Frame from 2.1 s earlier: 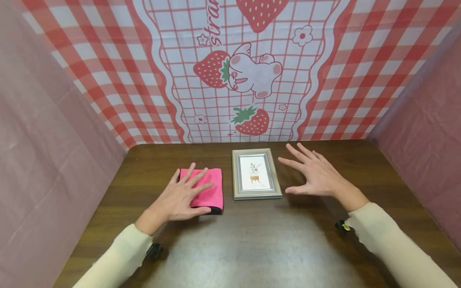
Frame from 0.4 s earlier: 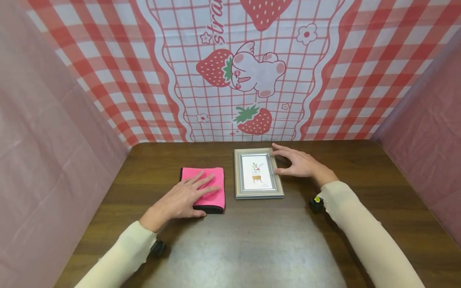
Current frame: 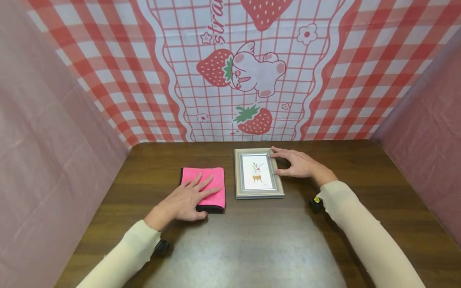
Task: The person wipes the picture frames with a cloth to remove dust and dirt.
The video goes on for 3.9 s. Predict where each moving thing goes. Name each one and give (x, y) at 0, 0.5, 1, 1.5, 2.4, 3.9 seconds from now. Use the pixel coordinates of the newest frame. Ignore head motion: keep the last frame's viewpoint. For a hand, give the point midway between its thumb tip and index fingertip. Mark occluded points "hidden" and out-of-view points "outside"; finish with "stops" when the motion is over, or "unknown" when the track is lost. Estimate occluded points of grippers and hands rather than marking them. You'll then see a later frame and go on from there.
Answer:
pink cloth with black trim: (202, 190) (202, 188) (202, 188) (202, 188) (202, 184) (219, 187)
left hand: (218, 199) (216, 196) (216, 195) (214, 190) (211, 183) (232, 192)

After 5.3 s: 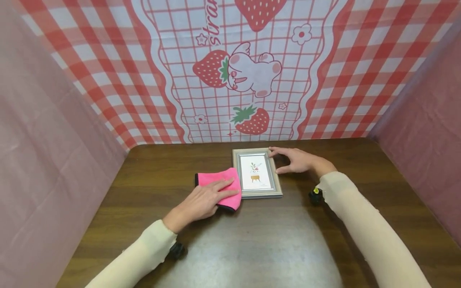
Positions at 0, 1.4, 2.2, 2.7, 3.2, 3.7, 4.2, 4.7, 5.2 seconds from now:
pink cloth with black trim: (218, 189) (229, 190) (249, 189) (258, 188) (257, 192) (248, 192) (237, 195) (237, 195) (247, 194)
left hand: (232, 196) (247, 190) (268, 191) (278, 196) (274, 201) (265, 199) (252, 201) (252, 201) (263, 202)

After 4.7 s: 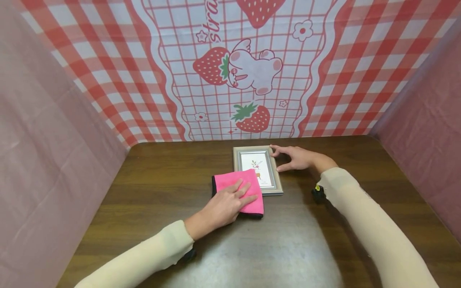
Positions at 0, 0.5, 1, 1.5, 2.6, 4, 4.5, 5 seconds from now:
pink cloth with black trim: (238, 193) (247, 192) (261, 191) (266, 191) (245, 192) (236, 196) (237, 195) (239, 195)
left hand: (252, 199) (263, 200) (278, 200) (283, 199) (260, 199) (245, 191) (247, 192) (248, 191)

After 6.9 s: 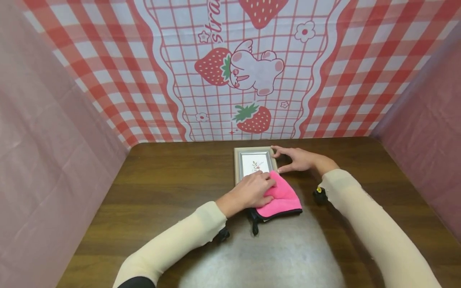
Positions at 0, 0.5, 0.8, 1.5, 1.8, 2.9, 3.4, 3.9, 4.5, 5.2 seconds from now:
pink cloth with black trim: (272, 195) (261, 196) (250, 197) (250, 197) (259, 197) (272, 197) (264, 197) (246, 199) (243, 198) (229, 183)
left hand: (277, 191) (267, 193) (257, 193) (258, 193) (266, 193) (277, 192) (271, 193) (254, 194) (251, 191) (238, 177)

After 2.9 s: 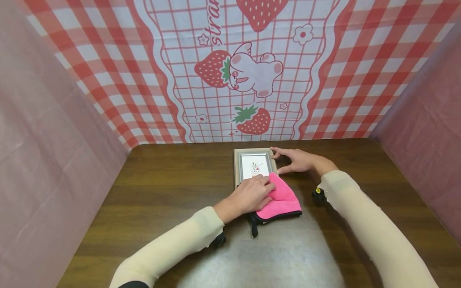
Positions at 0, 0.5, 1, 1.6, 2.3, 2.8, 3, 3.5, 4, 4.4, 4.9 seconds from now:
pink cloth with black trim: (272, 198) (264, 198) (246, 200) (243, 199) (228, 184) (228, 183) (228, 183) (229, 183) (231, 181) stops
left hand: (277, 193) (270, 194) (253, 195) (250, 192) (238, 178) (237, 178) (237, 178) (243, 189) (244, 196) (245, 194) (243, 189)

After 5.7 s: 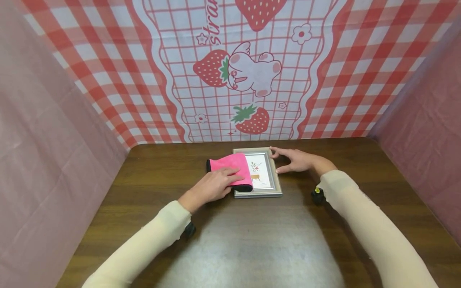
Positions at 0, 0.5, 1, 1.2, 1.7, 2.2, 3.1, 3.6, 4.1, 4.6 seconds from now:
pink cloth with black trim: (230, 173) (229, 162) (229, 162) (230, 163) (231, 171) (231, 179) (231, 179) (231, 168) (230, 159) (231, 159)
left hand: (242, 182) (242, 171) (241, 172) (242, 172) (243, 183) (243, 191) (242, 189) (243, 175) (243, 166) (244, 166)

